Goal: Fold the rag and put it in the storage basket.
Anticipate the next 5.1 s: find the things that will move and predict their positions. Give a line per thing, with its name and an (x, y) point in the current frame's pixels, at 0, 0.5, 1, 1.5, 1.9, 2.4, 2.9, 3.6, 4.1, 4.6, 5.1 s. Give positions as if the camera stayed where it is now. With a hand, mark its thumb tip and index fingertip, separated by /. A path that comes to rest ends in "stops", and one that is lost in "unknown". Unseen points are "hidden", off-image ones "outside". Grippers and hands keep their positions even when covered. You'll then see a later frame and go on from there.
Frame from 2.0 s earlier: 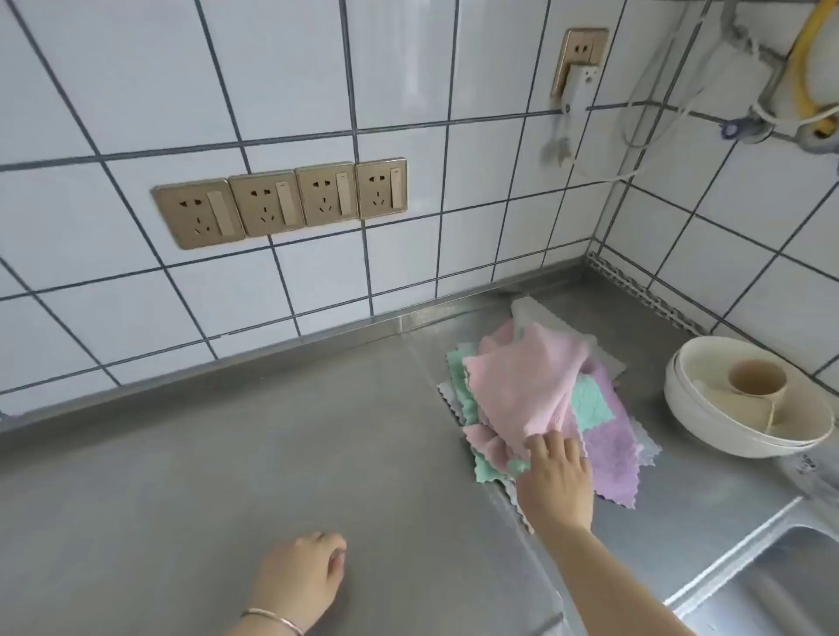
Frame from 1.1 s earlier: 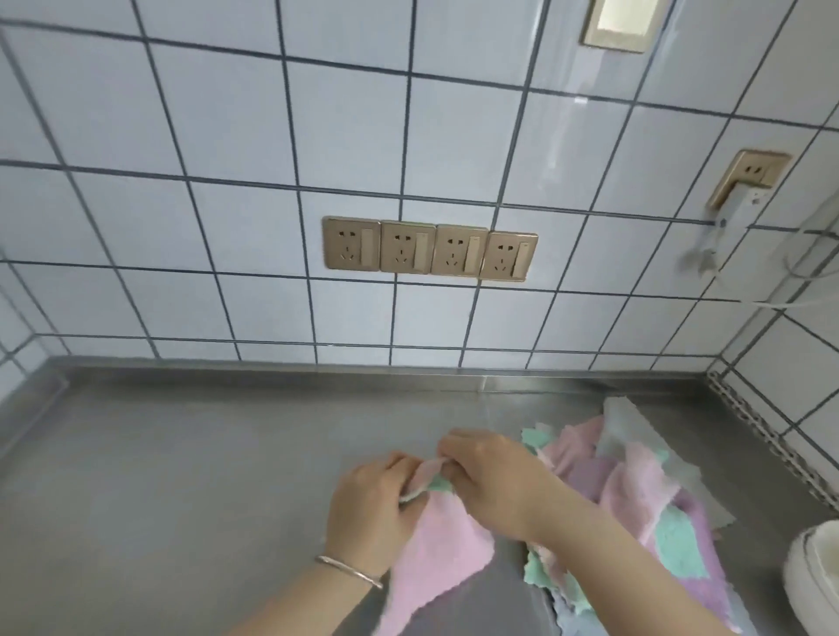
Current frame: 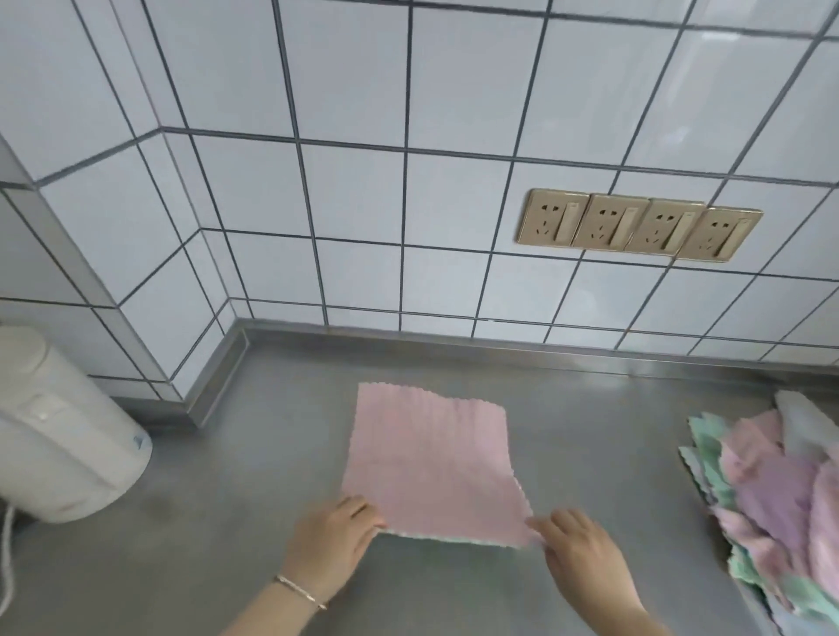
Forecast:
pink and green rag: (433, 466) (440, 514) (436, 508) (444, 539) (448, 572) (448, 537) (445, 534) (444, 534) (441, 535) (427, 522) (416, 522)
left hand: (377, 535)/(378, 530) (347, 614)/(380, 582) unknown
right hand: (559, 559)/(530, 528) (544, 619)/(530, 581) (544, 603)/(509, 573) (560, 581)/(579, 599) (555, 587)/(549, 598) (536, 509)/(538, 517) (531, 502)/(534, 518) (532, 562)/(541, 530) (522, 547)/(535, 555) (500, 533)/(502, 513) (456, 546)/(462, 520)

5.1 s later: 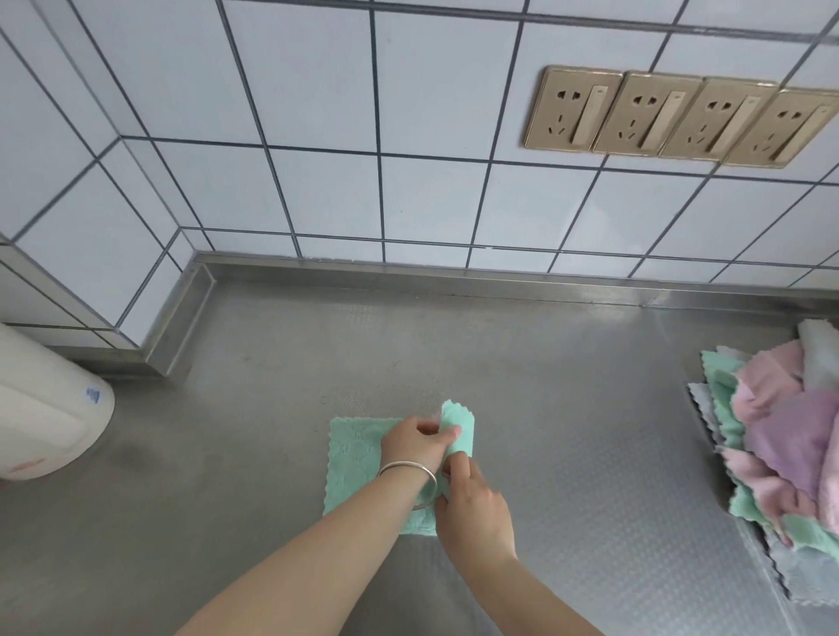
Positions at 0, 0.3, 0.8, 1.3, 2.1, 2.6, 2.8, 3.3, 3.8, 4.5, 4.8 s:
pink and green rag: (400, 469) (397, 468) (387, 474) (380, 469) (383, 474) (388, 478) (382, 473) (389, 463) (444, 493) outside hidden
left hand: (457, 426)/(443, 426) (418, 415)/(413, 427) (348, 426)/(342, 437) (331, 434)/(322, 418) (365, 464)/(358, 436) (371, 454)/(357, 436) (331, 455)/(310, 461) (351, 438)/(347, 461) (396, 450)/(415, 451) unknown
right hand: (444, 493)/(450, 467) (428, 517)/(418, 491) (426, 559)/(396, 483) (410, 520)/(388, 476) (389, 482)/(391, 471) (389, 476)/(393, 434) (425, 454)/(433, 435) (418, 459)/(422, 457) (484, 488)/(468, 500) unknown

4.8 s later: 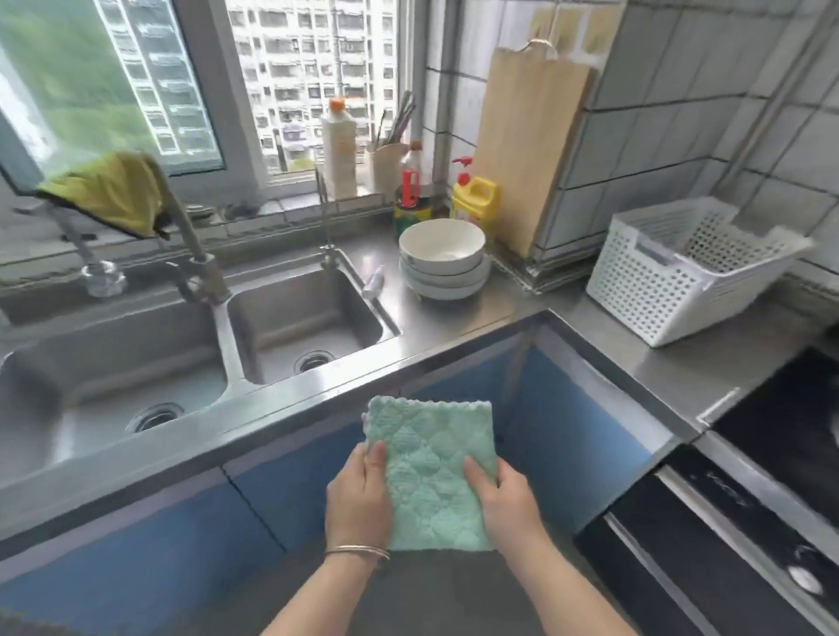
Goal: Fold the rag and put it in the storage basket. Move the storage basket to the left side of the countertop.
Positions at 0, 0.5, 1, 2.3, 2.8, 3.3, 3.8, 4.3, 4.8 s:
pink and green rag: (431, 472) (611, 381) (680, 270) hidden hidden (707, 282) stops
white perforated storage basket: (695, 269) (695, 269) (695, 269) (695, 269) (695, 269) (695, 269) (735, 245) (731, 255) (707, 266)
left hand: (378, 436)/(392, 466) (589, 325)/(584, 353) (664, 225)/(658, 243) unknown
right hand: (461, 460)/(453, 461) (652, 363)/(643, 371) (715, 274)/(719, 261) unknown

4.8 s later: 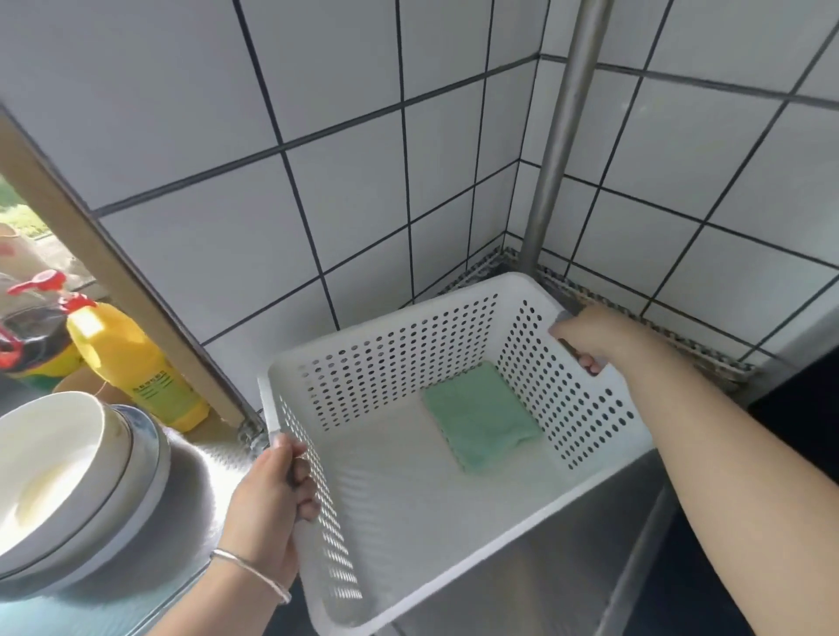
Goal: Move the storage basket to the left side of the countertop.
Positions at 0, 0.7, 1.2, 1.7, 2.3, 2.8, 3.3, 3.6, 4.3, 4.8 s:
white perforated storage basket: (452, 446) (296, 601) outside outside hidden hidden hidden hidden hidden hidden
left hand: (284, 429)/(307, 447) outside unknown
right hand: (555, 324)/(564, 345) (446, 536)/(455, 583) outside unknown

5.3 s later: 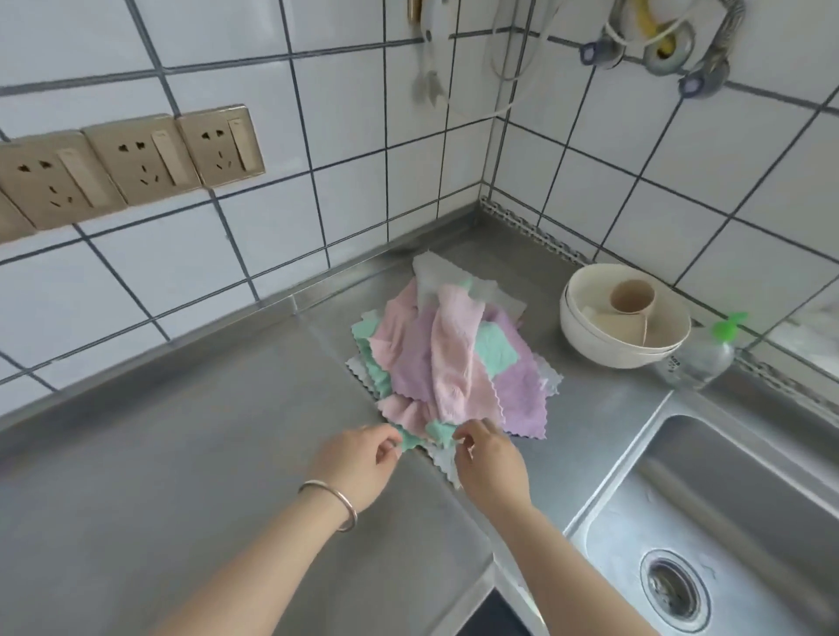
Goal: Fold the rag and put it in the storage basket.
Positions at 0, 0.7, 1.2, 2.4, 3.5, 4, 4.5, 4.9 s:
pink and green rag: (465, 354) (455, 342) (312, 507) (231, 522) (274, 558) (245, 533) (240, 534) (227, 522)
left hand: (394, 446)/(403, 440) (413, 373)/(409, 377) (185, 467)/(202, 463) outside (61, 556)/(67, 566) outside/(212, 604) outside outside
right hand: (466, 443)/(457, 431) (425, 363)/(420, 366) (152, 450)/(190, 448) (343, 508)/(297, 527) (287, 409)/(297, 419) (278, 605)/(266, 588) (345, 578)/(326, 574) (333, 496)/(323, 497)

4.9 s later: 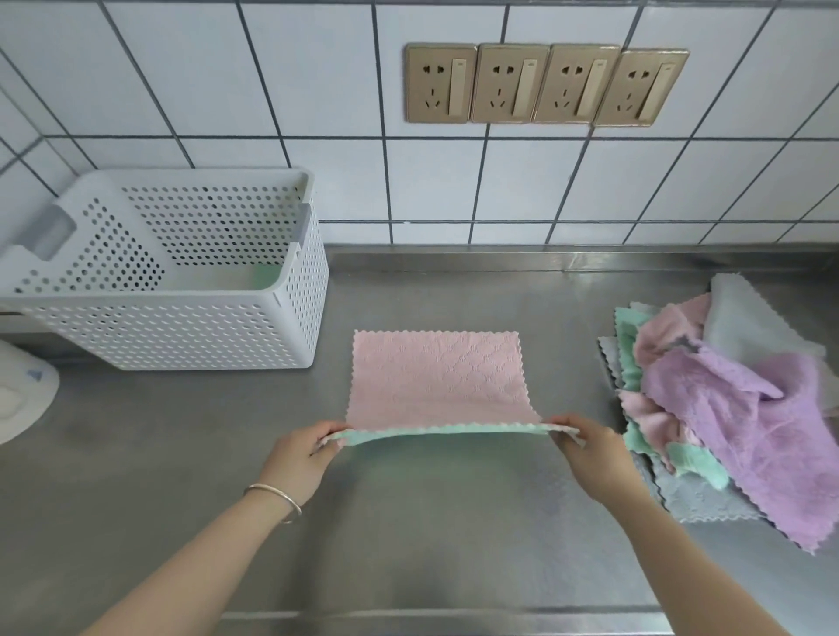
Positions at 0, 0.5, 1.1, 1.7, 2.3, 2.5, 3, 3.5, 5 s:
pink and green rag: (439, 393) (439, 439) (439, 410) (436, 411) (432, 411) (434, 411) (417, 397) (411, 391) (387, 407)
left hand: (341, 438)/(355, 434) (339, 464)/(326, 479) (347, 379)/(347, 392) (345, 379)/(337, 395) (450, 427)/(449, 388) (454, 429)/(447, 388) (468, 365)/(473, 364) (419, 365)/(414, 371) (344, 388)/(353, 379)
right hand: (551, 434)/(541, 428) (548, 458)/(556, 471) (524, 381)/(522, 386) (519, 381)/(526, 396) (524, 406)/(534, 419) (512, 412)/(530, 421) (473, 408)/(472, 388) (430, 433)/(417, 416) (416, 480)/(393, 428)

